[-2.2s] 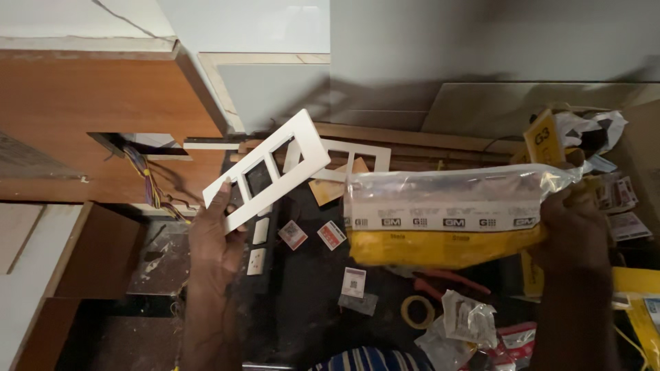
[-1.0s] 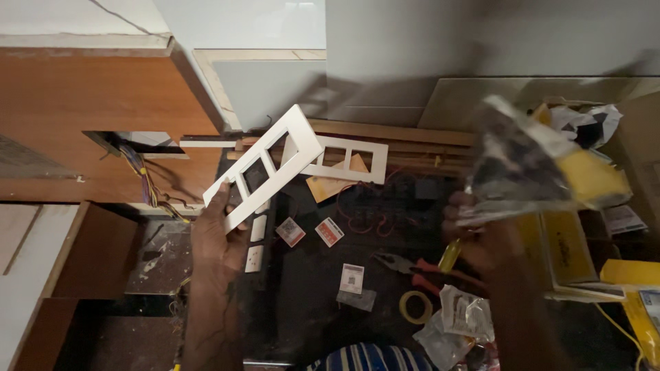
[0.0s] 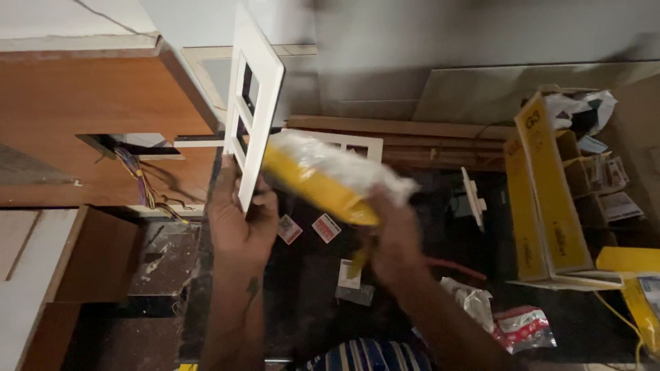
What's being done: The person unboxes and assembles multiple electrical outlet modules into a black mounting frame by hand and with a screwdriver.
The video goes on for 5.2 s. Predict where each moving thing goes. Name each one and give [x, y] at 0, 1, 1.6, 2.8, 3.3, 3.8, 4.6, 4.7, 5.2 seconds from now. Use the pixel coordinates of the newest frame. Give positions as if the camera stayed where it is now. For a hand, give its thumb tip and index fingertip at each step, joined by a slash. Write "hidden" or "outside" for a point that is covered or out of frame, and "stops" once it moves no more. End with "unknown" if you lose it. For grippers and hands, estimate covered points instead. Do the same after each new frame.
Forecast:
white three-opening cover plate: [253, 108] [328, 180] [281, 181] [277, 181] [273, 180] [275, 182] [266, 161] [275, 164] [272, 162]
large yellow and clear plastic bag: [332, 177] [201, 260] stops
yellow screwdriver: [361, 256] [393, 237] [381, 229] [364, 219] [365, 217] [363, 217] [358, 207] [363, 197] [357, 203]
left hand: [225, 164]/[237, 162] [286, 177]/[304, 162] [270, 166]/[298, 161] [242, 166]/[290, 152] [251, 160]/[287, 155] [252, 163]/[289, 154] [273, 149]/[283, 155] [277, 146]/[291, 154] [292, 149]/[304, 151]
right hand: [382, 194]/[361, 206] [391, 191]/[378, 201] [376, 233]/[367, 213] [366, 235]/[368, 222] [367, 233]/[369, 225] [365, 234]/[368, 223] [353, 211]/[354, 212] [365, 201]/[366, 199] [351, 209]/[353, 204]

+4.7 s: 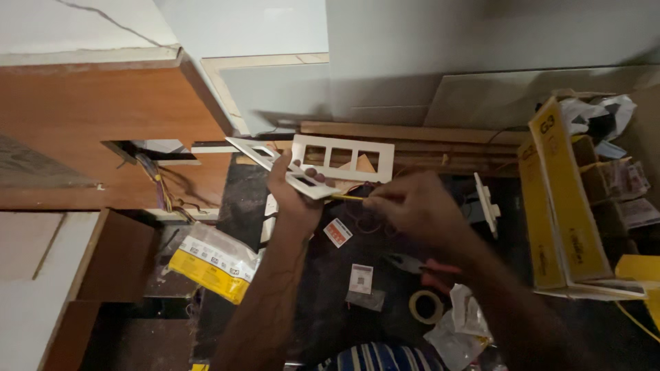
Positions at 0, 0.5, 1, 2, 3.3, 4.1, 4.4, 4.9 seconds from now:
white three-opening cover plate: [282, 169] [279, 167] [312, 167] [417, 161] [331, 164] stops
black mounting frame: hidden hidden [309, 169] [306, 178] [306, 187] [336, 238] [336, 238] [368, 260]
large yellow and clear plastic bag: [214, 263] [214, 263] [214, 263] [214, 263] [214, 263] [150, 267] [91, 298] hidden
yellow screwdriver: [369, 201] [363, 207] [396, 222] hidden [378, 194] [420, 224] [423, 229] [431, 223]
left hand: [283, 152]/[297, 159] [298, 154]/[310, 155] [304, 161]/[328, 167] [299, 174]/[330, 181] [322, 205]/[326, 191] [131, 265]/[97, 283] [166, 244]/[142, 246] [384, 288]/[386, 238]
right hand: [371, 205]/[372, 203] [357, 213]/[359, 208] [397, 234]/[393, 227] [414, 191]/[461, 168] [351, 209]/[350, 208] [396, 238]/[393, 233] [407, 244]/[402, 244] [426, 245]/[428, 233]

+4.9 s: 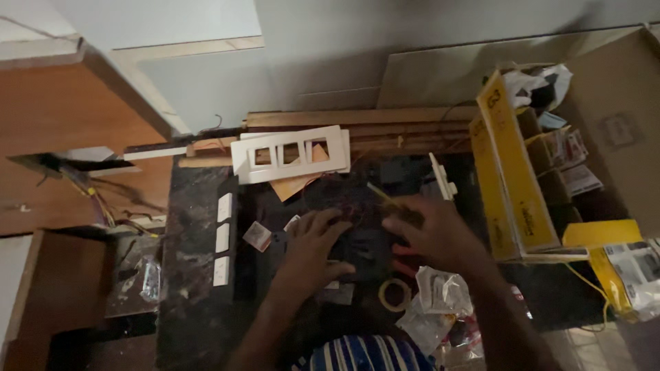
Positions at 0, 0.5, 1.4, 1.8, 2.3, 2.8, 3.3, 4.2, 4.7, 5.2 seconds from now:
yellow screwdriver: [392, 203] [393, 208] [526, 58] [531, 62] [573, 47] [601, 36] [387, 181] [359, 222] [353, 221] [363, 213]
small white plastic packet: hidden hidden hidden hidden hidden [508, 57] [352, 218] [341, 216] [326, 215] [311, 216]
left hand: [353, 273]/[350, 224] [348, 282]/[342, 237] [327, 282]/[326, 229] [341, 274]/[333, 241] [347, 271]/[341, 245] [352, 267]/[339, 247] [344, 214]/[347, 213] [327, 200]/[325, 207] [317, 208]/[317, 211] [294, 200]/[298, 209]
right hand: [388, 226]/[390, 213] [388, 230]/[393, 212] [504, 78]/[517, 72] [496, 86]/[513, 77] [548, 73]/[553, 63] [558, 75]/[562, 65] [374, 209]/[372, 208] [360, 226]/[363, 232] [350, 221]/[362, 231] [338, 226]/[342, 230]

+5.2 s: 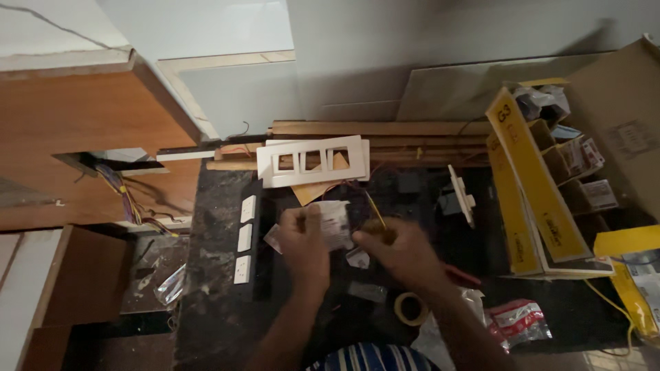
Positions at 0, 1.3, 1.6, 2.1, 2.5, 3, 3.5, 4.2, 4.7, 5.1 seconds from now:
yellow screwdriver: [383, 224] [384, 211] [395, 209] [418, 210] [401, 215] [402, 215] [385, 222] [386, 224] [387, 224] [405, 219]
small white plastic packet: [331, 224] [357, 237] [362, 234] [386, 222] [363, 222] [182, 190] hidden hidden hidden hidden
white and black switch module: hidden hidden hidden [283, 218] [320, 257] [223, 223] [345, 227] [368, 224] [365, 229] [376, 224]
left hand: [315, 207]/[318, 216] [319, 219]/[347, 232] [321, 223]/[341, 233] [291, 217]/[282, 203] [327, 220]/[332, 229] [173, 217]/[206, 196] [303, 210]/[343, 212] [351, 232]/[360, 223] [351, 234]/[358, 227] [341, 234]/[322, 209]
right hand: [358, 235]/[361, 239] [369, 235]/[368, 237] [378, 229]/[376, 230] [399, 218]/[399, 225] [381, 229]/[380, 226] [388, 222]/[384, 229] [365, 244]/[366, 229] [370, 239]/[372, 234] [370, 243]/[367, 224] [377, 237]/[382, 223]

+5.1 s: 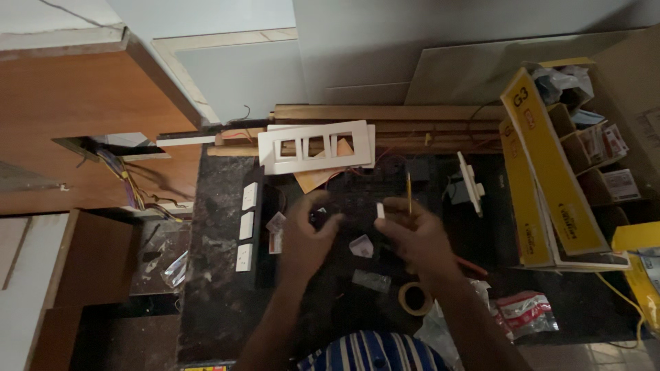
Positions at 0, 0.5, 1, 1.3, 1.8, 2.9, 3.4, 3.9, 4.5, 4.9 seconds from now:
black mounting frame: [361, 244] [359, 242] [359, 205] [372, 194] [379, 193] [388, 210] [390, 231] [386, 234] stops
yellow screwdriver: [409, 206] [413, 212] [415, 201] [401, 206] [400, 221] [427, 200] [568, 78] [603, 52] [647, 20] [413, 177]
white and black switch module: [379, 211] [395, 211] [382, 202] [387, 197] [390, 193] [404, 213] [398, 232] [394, 234] stops
small white and yellow module packet: hidden hidden hidden hidden hidden hidden hidden hidden [592, 47] [376, 209]
left hand: [344, 222]/[324, 196] [329, 227]/[312, 217] [325, 211]/[331, 205] [335, 210]/[338, 200] [340, 212]/[342, 195] [352, 212]/[354, 197] [352, 216]/[354, 214] [341, 223]/[333, 208] [342, 220]/[329, 212] [373, 215]/[377, 203]
right hand: [381, 224]/[386, 210] [390, 219]/[389, 212] [378, 217]/[391, 202] [379, 214]/[394, 205] [383, 213]/[400, 204] [403, 199]/[418, 228] [533, 91]/[547, 93] [555, 74]/[574, 72] [615, 56]/[636, 44] [390, 203]/[397, 205]

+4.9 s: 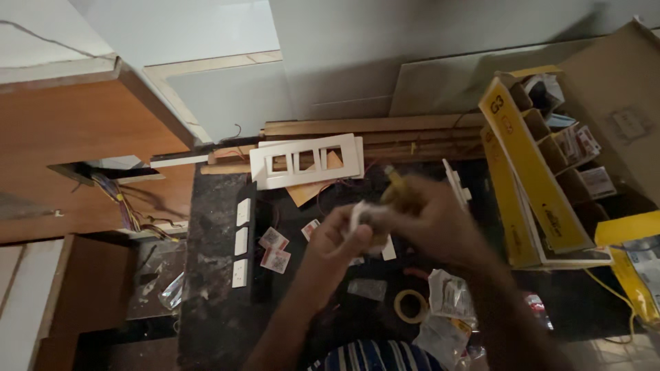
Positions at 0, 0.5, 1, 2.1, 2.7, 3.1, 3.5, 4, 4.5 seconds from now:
yellow screwdriver: [400, 188] [401, 199] [368, 247] [367, 221] [366, 240] [369, 235] [373, 229] [376, 222] [379, 224]
small white and yellow module packet: [366, 220] [352, 230] [339, 230] [340, 225] [342, 236] [349, 244] [348, 250] [347, 262] [336, 238]
left hand: [364, 226]/[368, 214] [346, 223]/[351, 223] [335, 214]/[335, 224] [330, 217]/[331, 228] [328, 221]/[334, 233] [336, 223]/[339, 236] [334, 229]/[338, 241] [317, 228]/[324, 233] [332, 226]/[325, 220]
right hand: [379, 213]/[386, 215] [385, 218]/[389, 203] [374, 253]/[362, 242] [342, 245]/[342, 230] [339, 265]/[343, 256] [348, 270]/[351, 266] [348, 274]/[349, 268] [352, 250]/[344, 248] [364, 232]/[355, 231]

